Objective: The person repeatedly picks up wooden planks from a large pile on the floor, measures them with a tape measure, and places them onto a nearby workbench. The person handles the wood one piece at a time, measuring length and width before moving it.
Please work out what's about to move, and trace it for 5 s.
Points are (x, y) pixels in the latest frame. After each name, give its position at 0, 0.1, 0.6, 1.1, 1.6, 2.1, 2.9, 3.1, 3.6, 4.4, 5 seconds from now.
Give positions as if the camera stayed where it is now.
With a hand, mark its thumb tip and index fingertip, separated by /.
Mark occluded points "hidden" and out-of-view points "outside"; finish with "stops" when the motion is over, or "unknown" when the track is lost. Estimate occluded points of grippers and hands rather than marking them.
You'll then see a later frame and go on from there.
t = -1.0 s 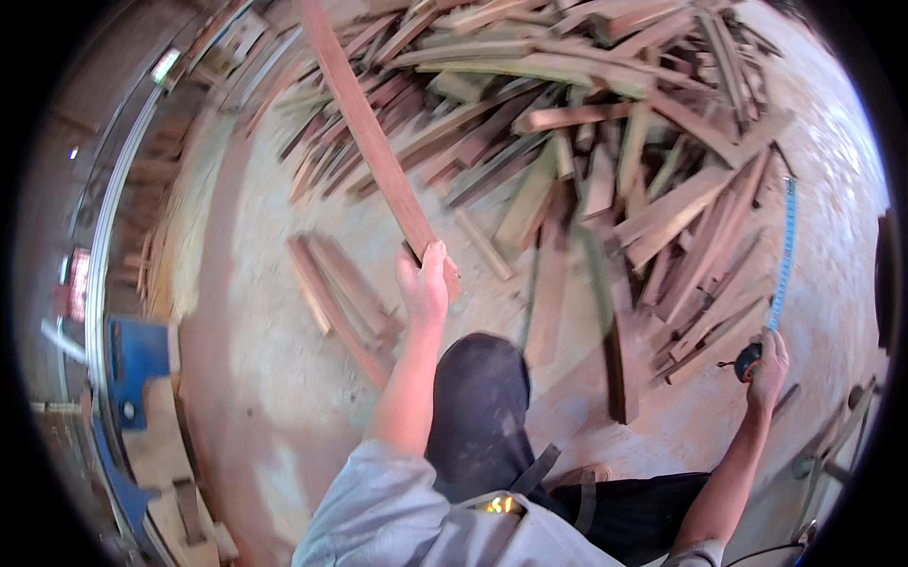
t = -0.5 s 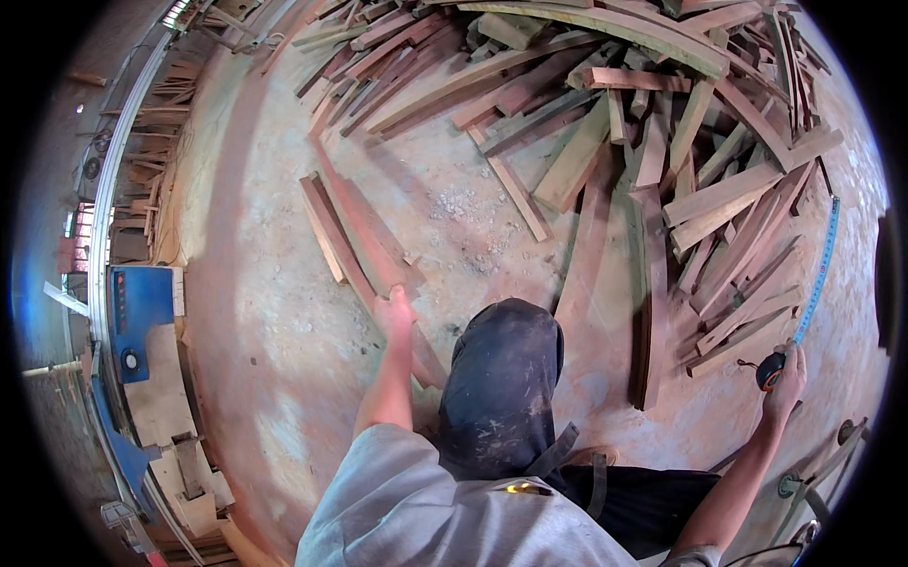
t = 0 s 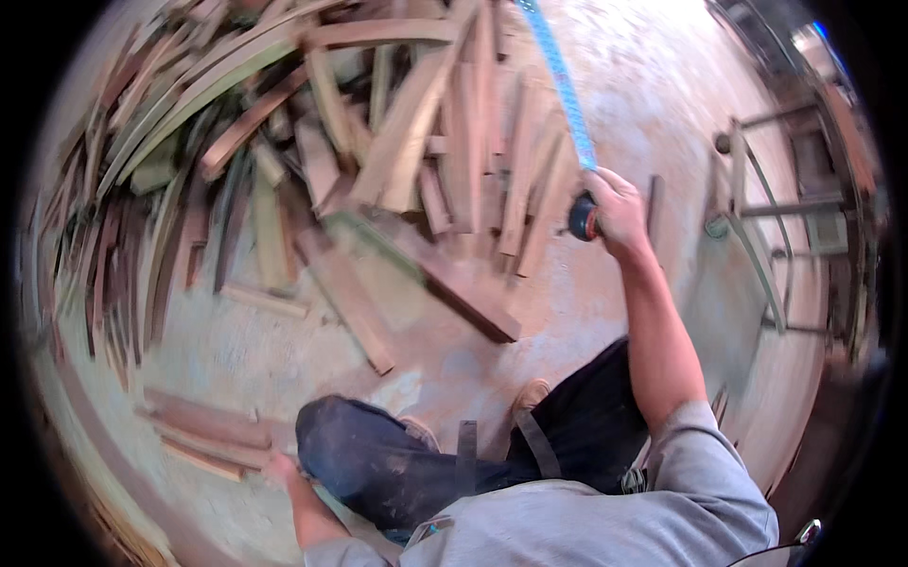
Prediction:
black and orange tape measure with blue blade: (583, 217) (604, 221) (620, 228) (623, 226) (616, 219) (604, 247) (581, 250) (578, 248) (575, 241) (583, 217) (592, 210)
long curved brown wooden plank: (399, 125) (399, 125) (399, 125) (481, 84) (510, 180) (517, 180) (477, 172) (475, 172) (492, 177) (524, 165) (254, 264)
left hand: (273, 443)/(270, 452) (256, 416)/(245, 424) (375, 191)/(347, 163) (428, 230)/(407, 222) (483, 336)/(490, 331) (477, 343)/(463, 334) (420, 349)/(396, 335) (416, 346)/(391, 323) (409, 345)/(414, 322) (458, 365)/(447, 341) (378, 363)/(347, 325)
right hand: (594, 179)/(583, 181) (609, 176)/(597, 180) (629, 183)/(617, 194) (634, 183)/(622, 189) (627, 175)/(613, 182) (597, 204)/(587, 209) (571, 223)/(566, 222) (569, 220)/(565, 219) (570, 213)/(562, 214) (591, 178)/(583, 185) (596, 172)/(585, 171)

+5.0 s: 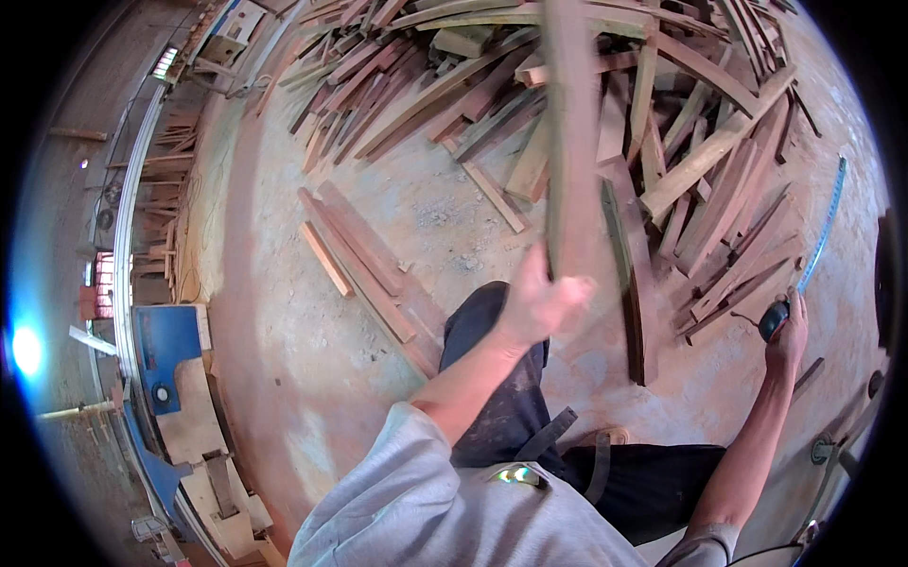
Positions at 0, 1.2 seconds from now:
black and orange tape measure with blue blade: (775, 320) (766, 301)
long curved brown wooden plank: (572, 142) (356, 285)
left hand: (582, 283)/(576, 245) (393, 335)/(386, 339)
right hand: (795, 290)/(788, 284) (791, 270)/(781, 270)

